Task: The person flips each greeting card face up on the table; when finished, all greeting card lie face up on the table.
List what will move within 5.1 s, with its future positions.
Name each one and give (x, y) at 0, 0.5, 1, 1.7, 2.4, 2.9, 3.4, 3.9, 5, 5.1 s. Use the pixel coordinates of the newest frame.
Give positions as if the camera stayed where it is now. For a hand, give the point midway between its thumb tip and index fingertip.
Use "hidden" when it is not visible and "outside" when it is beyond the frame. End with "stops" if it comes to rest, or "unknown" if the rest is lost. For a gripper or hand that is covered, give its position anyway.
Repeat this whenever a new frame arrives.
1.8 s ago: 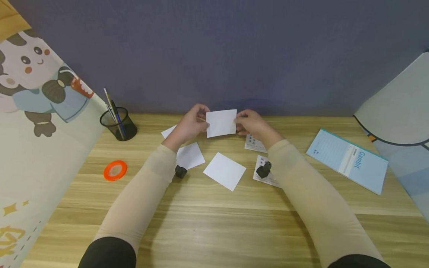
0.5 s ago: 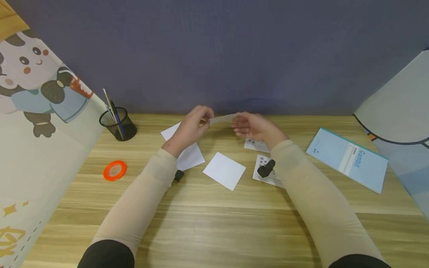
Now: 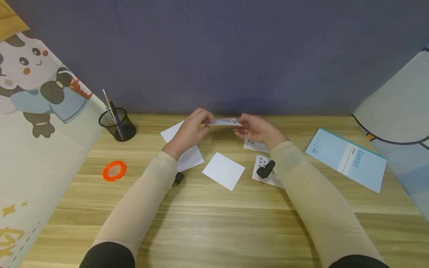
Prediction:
white greeting card with blossom print: (225, 122) (223, 124) (221, 123) (220, 129) (220, 135) stops
left hand: (212, 124) (209, 126) (202, 113) (207, 124) (208, 126) (209, 127) (209, 127) (217, 142) (221, 166) (220, 166)
right hand: (240, 120) (237, 122) (236, 121) (235, 125) (234, 132) (234, 134) (234, 133) (233, 135) (238, 172) (238, 172)

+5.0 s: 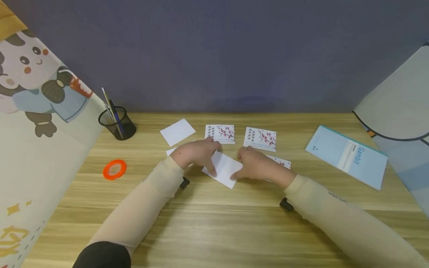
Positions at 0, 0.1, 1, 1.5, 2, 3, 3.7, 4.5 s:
white greeting card with blossom print: (223, 169) (223, 169) (223, 170) (222, 170) (222, 170) (224, 168) (225, 163) (227, 151)
left hand: (220, 164) (220, 164) (218, 165) (218, 165) (218, 165) (218, 162) (216, 154) (215, 141)
right hand: (238, 170) (237, 170) (238, 170) (238, 171) (239, 172) (240, 162) (241, 157) (244, 142)

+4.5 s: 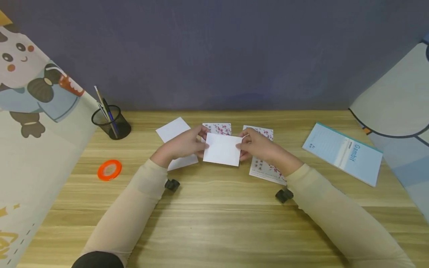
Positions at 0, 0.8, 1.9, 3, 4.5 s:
white greeting card with blossom print: (223, 150) (222, 136) (223, 122) (224, 138) (224, 154)
left hand: (210, 140) (210, 128) (208, 124) (211, 145) (193, 143)
right hand: (240, 141) (243, 130) (244, 126) (242, 131) (242, 148)

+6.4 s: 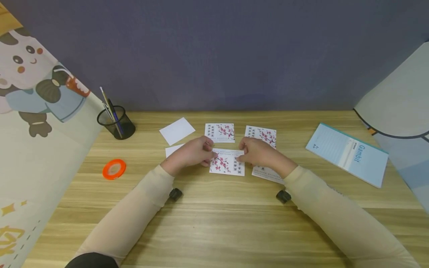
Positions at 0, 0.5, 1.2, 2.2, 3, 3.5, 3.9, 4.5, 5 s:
white greeting card with blossom print: (174, 151) (174, 151) (174, 151) (184, 155) stops
left hand: (216, 151) (212, 151) (174, 146) (172, 157) (171, 159) (171, 159) (171, 159) (170, 154) (169, 152)
right hand: (240, 156) (240, 155) (217, 146) (195, 149) stops

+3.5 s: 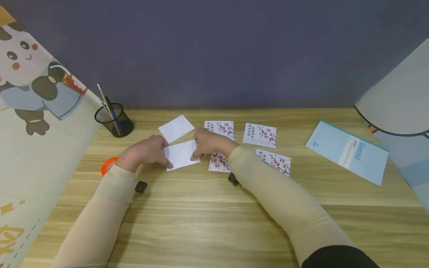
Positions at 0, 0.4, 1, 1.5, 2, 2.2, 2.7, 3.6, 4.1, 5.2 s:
white greeting card with blossom print: (182, 155) (182, 155) (182, 154) (181, 153) (178, 150) (179, 146) (182, 143) (182, 128) (179, 130) (188, 137)
left hand: (170, 158) (169, 157) (169, 152) (168, 150) (165, 146) (164, 143) (166, 139) (165, 131) (167, 135) (172, 148)
right hand: (194, 148) (194, 149) (195, 150) (196, 149) (194, 143) (195, 143) (197, 133) (204, 129) (200, 122) (205, 129)

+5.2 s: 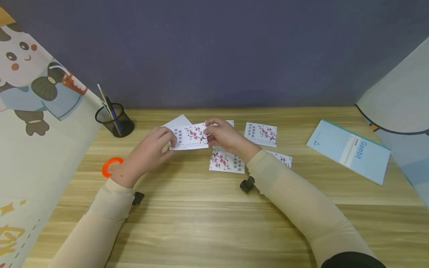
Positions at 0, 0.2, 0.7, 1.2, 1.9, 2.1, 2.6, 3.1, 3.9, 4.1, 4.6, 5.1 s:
white greeting card with blossom print: (188, 137) (188, 138) (186, 139) (185, 143) (185, 156) stops
left hand: (172, 148) (174, 149) (167, 128) (171, 139) (174, 152) (174, 153) (175, 154) (174, 154) (165, 134) (164, 131) (166, 132) (170, 133)
right hand: (205, 128) (205, 129) (202, 130) (202, 135) (200, 149) (200, 149) (199, 148) (199, 148) (197, 142) (194, 127) (188, 120) (184, 128)

